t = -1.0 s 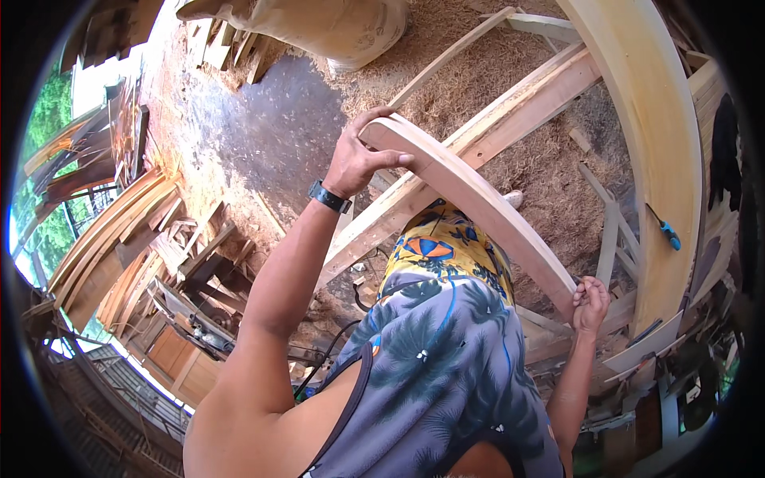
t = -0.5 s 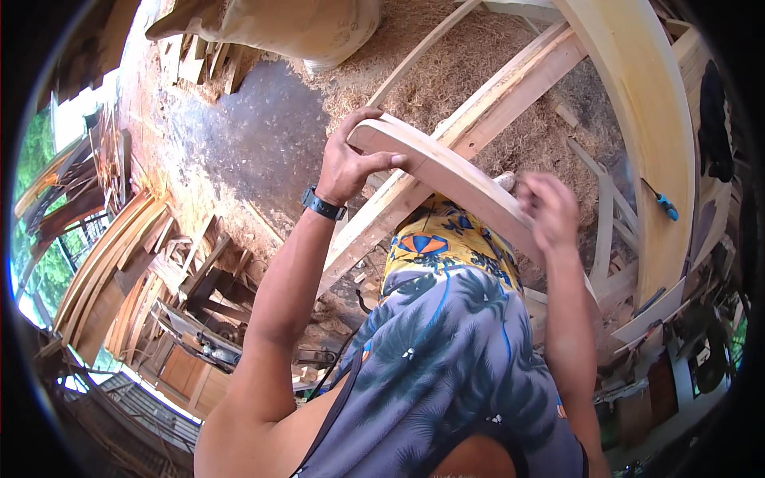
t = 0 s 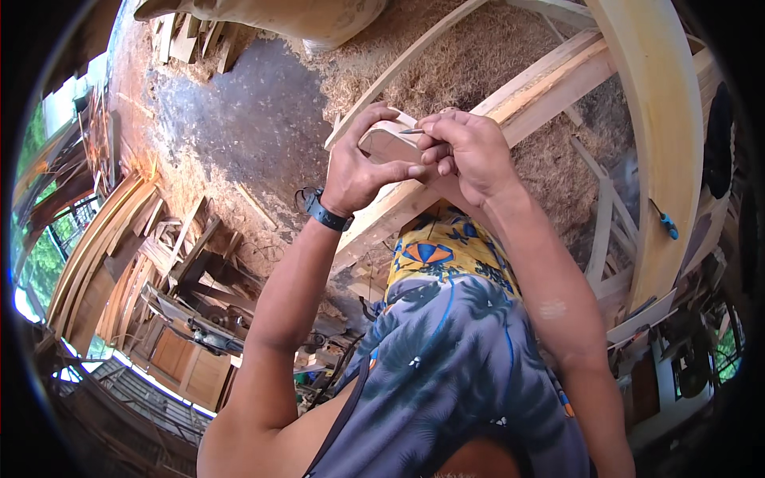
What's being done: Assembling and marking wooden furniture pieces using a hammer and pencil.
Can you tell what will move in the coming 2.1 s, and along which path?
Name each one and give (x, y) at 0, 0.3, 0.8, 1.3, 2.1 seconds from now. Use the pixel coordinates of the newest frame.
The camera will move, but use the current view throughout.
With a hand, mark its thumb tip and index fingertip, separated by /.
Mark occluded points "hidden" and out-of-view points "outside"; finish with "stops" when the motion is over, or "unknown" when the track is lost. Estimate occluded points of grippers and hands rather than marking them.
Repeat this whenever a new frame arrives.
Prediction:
stacked curved wooden pieces: (447, 188) (447, 189) (450, 189) (449, 191) (464, 198)
short pencil: (415, 131) (414, 134) (415, 136) (414, 138) (462, 160)
right hand: (431, 121)/(423, 125) (430, 124)/(425, 128) (433, 123)/(428, 129) (431, 126)/(426, 132) (478, 153)/(472, 156)

